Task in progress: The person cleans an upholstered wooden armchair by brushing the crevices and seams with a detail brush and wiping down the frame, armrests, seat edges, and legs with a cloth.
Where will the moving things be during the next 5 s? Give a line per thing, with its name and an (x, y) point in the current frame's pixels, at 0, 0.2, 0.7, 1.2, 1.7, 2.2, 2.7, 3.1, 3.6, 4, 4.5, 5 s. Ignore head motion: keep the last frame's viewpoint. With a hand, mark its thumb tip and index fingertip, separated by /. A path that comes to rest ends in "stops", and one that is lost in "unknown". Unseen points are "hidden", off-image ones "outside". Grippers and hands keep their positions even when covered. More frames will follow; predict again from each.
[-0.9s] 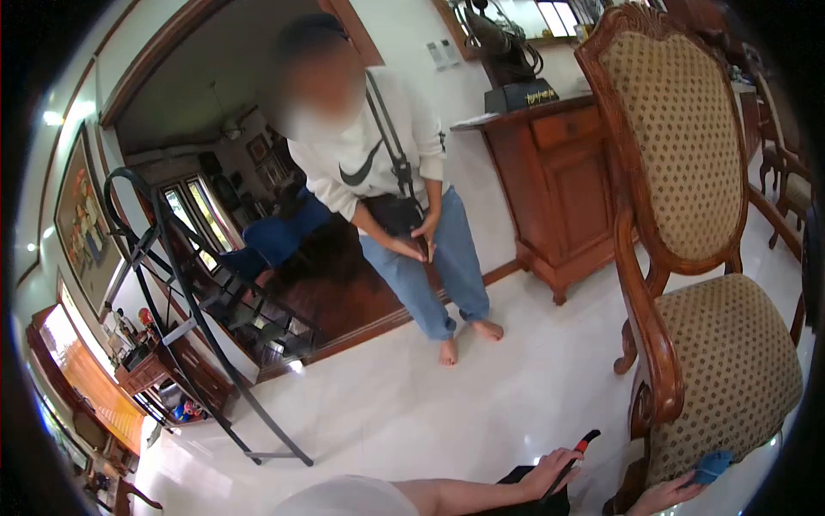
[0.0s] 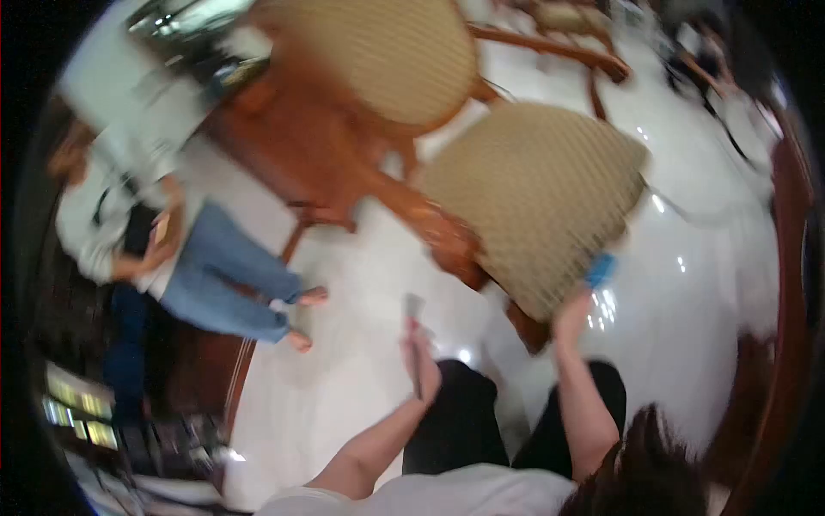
black and red detail brush: (414, 346) (398, 274) (394, 219) (410, 211) (411, 200) (398, 186) (389, 203) (387, 203) (381, 205) stops
blue cleaning cloth: (598, 271) (600, 267) (640, 210) (631, 233) (620, 258) (607, 285) (633, 249) (598, 285) (627, 260) (628, 258) (573, 318) (585, 304)
left hand: (419, 331)/(419, 321) (410, 255)/(388, 247) (428, 211)/(398, 196) (435, 202)/(399, 188) (435, 193)/(395, 172) (417, 195)/(384, 171) (412, 196)/(398, 176) (417, 193)/(399, 175) (411, 192)/(394, 172) stops
right hand: (579, 283)/(588, 274) (588, 272)/(592, 266) (630, 211)/(626, 205) (602, 220)/(579, 216) (609, 228)/(585, 220) (606, 285)/(600, 286) (622, 246)/(609, 249) (579, 279)/(582, 275) (612, 255)/(612, 253) (614, 250)/(625, 260) (584, 302)/(594, 303) (585, 288)/(593, 291)

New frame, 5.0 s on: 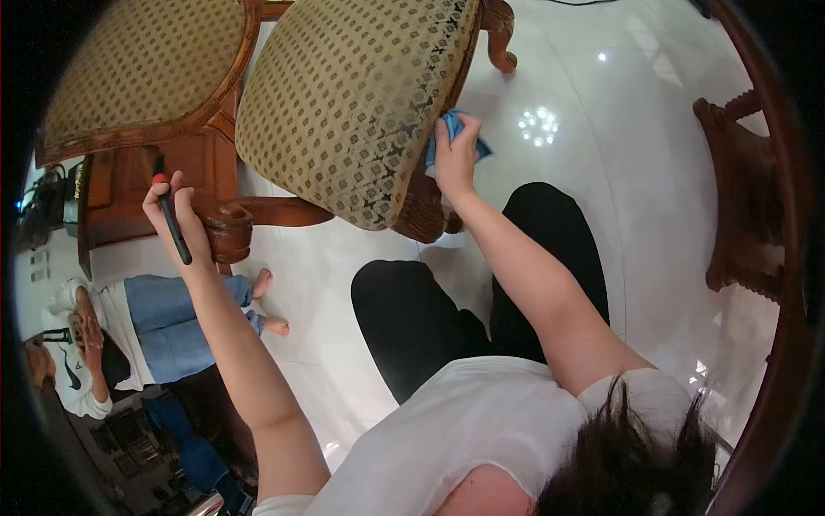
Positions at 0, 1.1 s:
blue cleaning cloth: (455, 138) (467, 81)
right hand: (440, 123)/(458, 119) (463, 64)/(469, 61)

